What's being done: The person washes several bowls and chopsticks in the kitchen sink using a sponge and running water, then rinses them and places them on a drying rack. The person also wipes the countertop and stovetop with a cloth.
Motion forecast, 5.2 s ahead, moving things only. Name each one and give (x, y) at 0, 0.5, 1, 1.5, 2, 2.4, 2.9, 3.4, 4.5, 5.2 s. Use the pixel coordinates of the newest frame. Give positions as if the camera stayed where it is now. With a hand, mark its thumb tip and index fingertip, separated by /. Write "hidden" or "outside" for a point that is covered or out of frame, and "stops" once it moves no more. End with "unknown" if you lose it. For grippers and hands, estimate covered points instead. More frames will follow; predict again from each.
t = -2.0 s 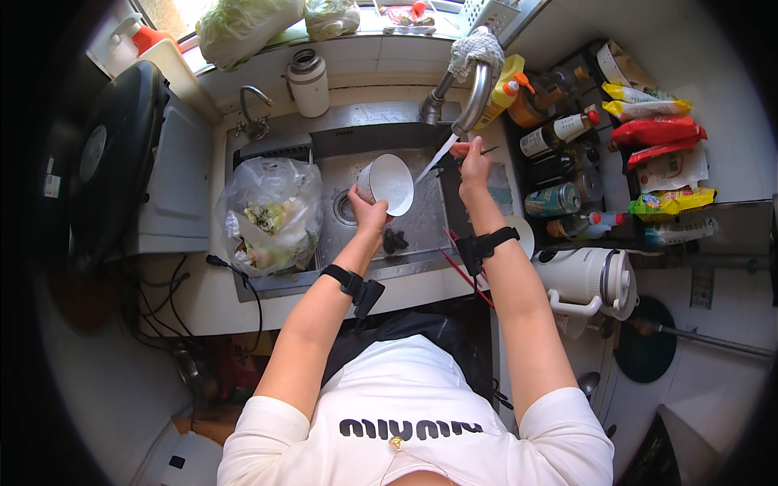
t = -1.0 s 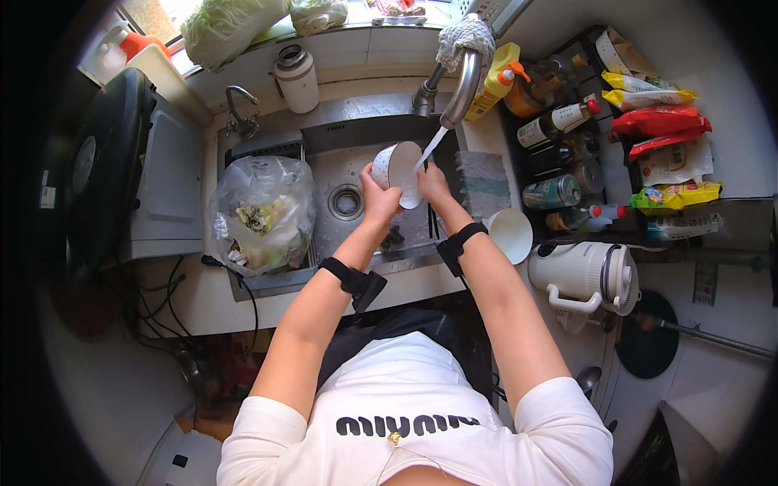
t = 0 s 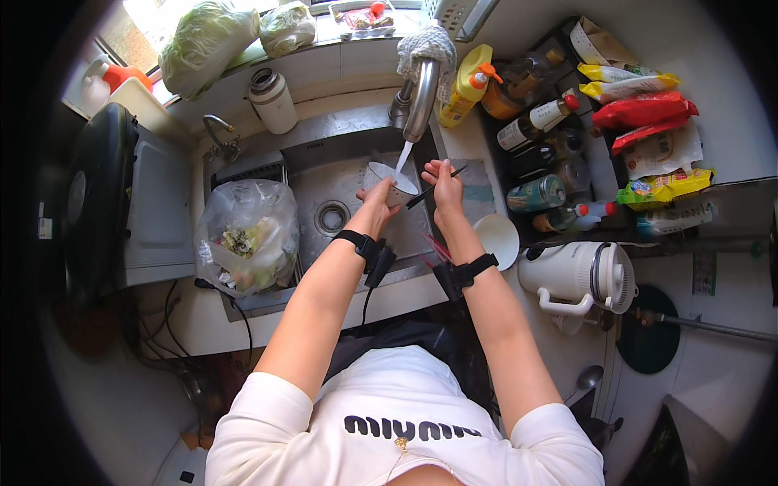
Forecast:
white bowl with small speckled pattern: (390, 182) (402, 169) (403, 158) (400, 186) (384, 183) (375, 200) (376, 199) (378, 200) (387, 198) (361, 197)
black chopsticks: (436, 186) (447, 187) (445, 194) (445, 190) (427, 183) (391, 182) (392, 181) (393, 185) (417, 163) (392, 185)
left hand: (392, 181)/(378, 185) (390, 152)/(398, 160) (400, 142)/(405, 153) (400, 211)/(380, 182) (390, 203)/(364, 186) (377, 207)/(356, 212) (379, 205)/(356, 210) (381, 205)/(360, 211) (378, 206)/(365, 200) (367, 217)/(347, 187)
right hand: (447, 160)/(432, 163) (461, 162)/(443, 164) (461, 169)/(442, 170) (461, 164)/(442, 169) (429, 161)/(423, 177) (378, 168)/(388, 180) (379, 168)/(388, 180) (401, 164)/(395, 170) (418, 152)/(417, 152) (390, 171)/(396, 171)

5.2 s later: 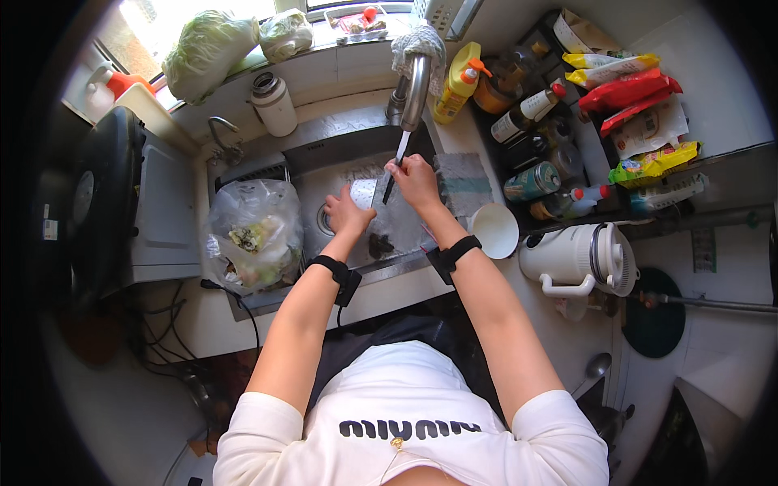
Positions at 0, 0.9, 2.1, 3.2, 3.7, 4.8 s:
white bowl with small speckled pattern: (362, 194) (389, 189) stops
black chopsticks: (391, 180) (442, 158) (456, 173) (511, 65) outside hidden
left hand: (368, 213)/(348, 186) (384, 195)/(361, 194) (381, 182)/(367, 186) (393, 196)/(373, 176) (381, 201)/(376, 198) (383, 206)/(369, 197)
right hand: (389, 166)/(395, 166) (442, 145)/(440, 140) (448, 168)/(448, 166) (534, 59)/(525, 63) outside (509, 49)/(499, 39)

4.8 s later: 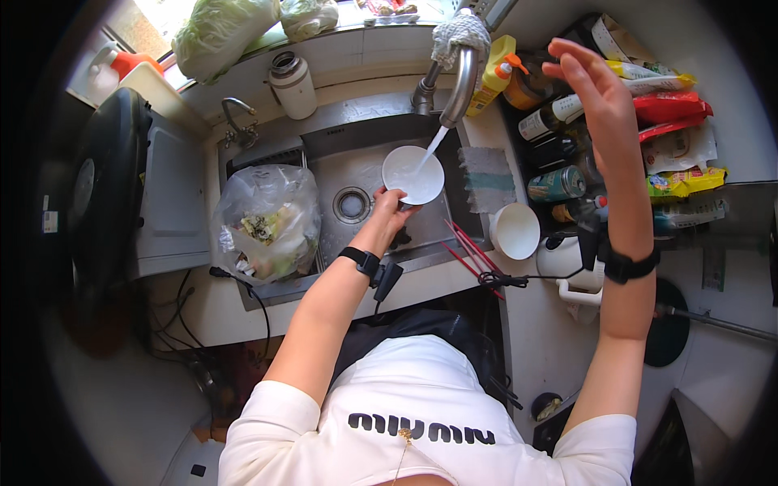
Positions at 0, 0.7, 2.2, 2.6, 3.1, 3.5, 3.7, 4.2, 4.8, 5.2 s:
white bowl with small speckled pattern: (413, 175) (361, 161) (420, 143) (423, 163) (400, 185) (380, 196) (380, 198) (400, 187) (426, 167) (421, 180)
left hand: (403, 196)/(389, 185) (342, 166)/(362, 170) (402, 130)/(417, 143) (433, 182)/(400, 162) (396, 210)/(381, 175) (378, 222)/(356, 191) (378, 224)/(356, 194) (396, 213)/(380, 181) (420, 188)/(407, 156) (408, 202)/(406, 172)
right hand: (565, 56)/(552, 41) (497, 193)/(484, 179) (477, 207)/(473, 200) (474, 196)/(471, 189) (438, 155)/(430, 153) (430, 147)/(426, 149) (431, 144)/(428, 147) (408, 151)/(404, 156) (436, 167)/(432, 165) (432, 179)/(425, 175)

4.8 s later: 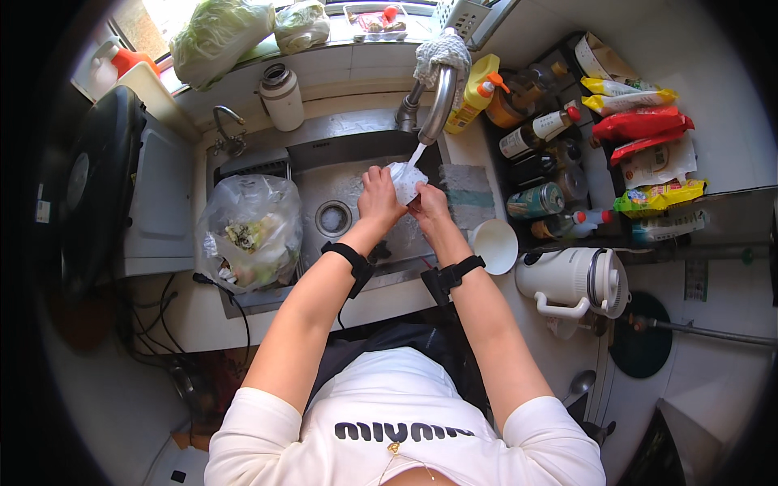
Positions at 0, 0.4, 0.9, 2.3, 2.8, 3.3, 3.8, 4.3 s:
white bowl with small speckled pattern: (407, 182) (401, 195) (378, 202) (380, 199) (398, 183) (393, 196) (380, 199) (357, 209)
left hand: (400, 203)/(389, 171) (388, 217)/(387, 187) (383, 211)/(357, 212) (369, 208)/(367, 209) (392, 176)/(390, 187) (384, 209)/(375, 198) (368, 218)/(360, 203) (339, 227)/(337, 216)
right hand: (417, 183)/(413, 181) (413, 195)/(406, 191) (406, 159)/(402, 168) (459, 169)/(452, 164) (456, 181)/(450, 176) (429, 127)/(421, 128) (424, 115)/(417, 113) (506, 236)/(517, 224)

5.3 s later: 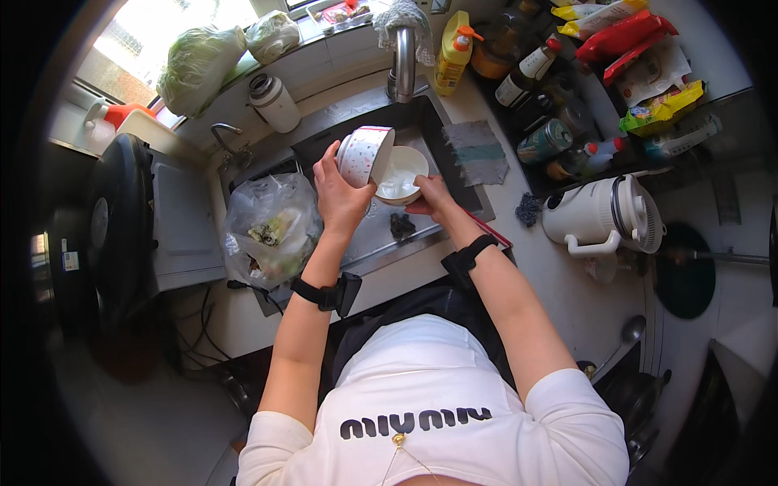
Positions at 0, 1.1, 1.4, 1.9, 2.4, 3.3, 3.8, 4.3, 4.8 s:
white bowl with small speckled pattern: (366, 157) (352, 154) (490, 202) (561, 286) stops
cream bowl with orange pattern: (400, 174) (386, 184) (381, 192) (408, 197) (405, 196) (369, 169) (388, 158) (394, 161) (397, 163)
faucet lever handle: (418, 90) (418, 90) (418, 90) (418, 90) (418, 90) (409, 100) stops
left hand: (370, 182)/(338, 144) (345, 175)/(315, 144) (450, 200)/(446, 192) (545, 285)/(539, 271) (555, 253)/(546, 240) (353, 176)/(371, 184) (370, 173)/(395, 170) (375, 176)/(399, 172) (382, 168)/(406, 167)
right hand: (414, 180)/(419, 179) (387, 176)/(411, 182) (385, 193)/(387, 197) (397, 201)/(403, 206) (408, 200)/(419, 202) (419, 83)/(408, 112) (413, 93)/(404, 97) (423, 94)/(404, 107) (395, 164)/(398, 141)

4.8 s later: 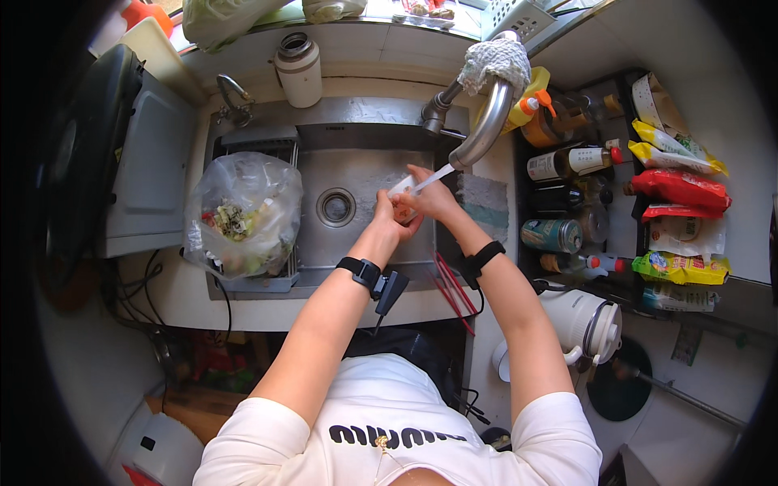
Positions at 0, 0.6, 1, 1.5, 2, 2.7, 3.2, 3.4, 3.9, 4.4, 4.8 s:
cream bowl with orange pattern: (404, 197) (411, 199) (411, 199) (422, 177) (414, 218) (423, 191) (407, 195) (405, 199) (406, 205) (405, 198) (400, 188)
left hand: (383, 187)/(406, 195) (392, 189)/(414, 196) (389, 193)/(407, 206) (433, 198)/(397, 161) (404, 239)/(400, 203) (418, 213)/(415, 181) (398, 213)/(389, 183) (399, 222)/(395, 189) (401, 228)/(404, 198) (399, 218)/(400, 188) (398, 209)/(380, 177)
right hand: (399, 191)/(411, 166) (415, 186)/(429, 173) (431, 174)/(421, 186) (450, 194)/(461, 181) (412, 189)/(408, 197) (441, 181)/(441, 168) (423, 184)/(420, 166) (406, 195)/(421, 177) (410, 196)/(424, 186) (422, 185)/(422, 182) (422, 181)/(419, 168)

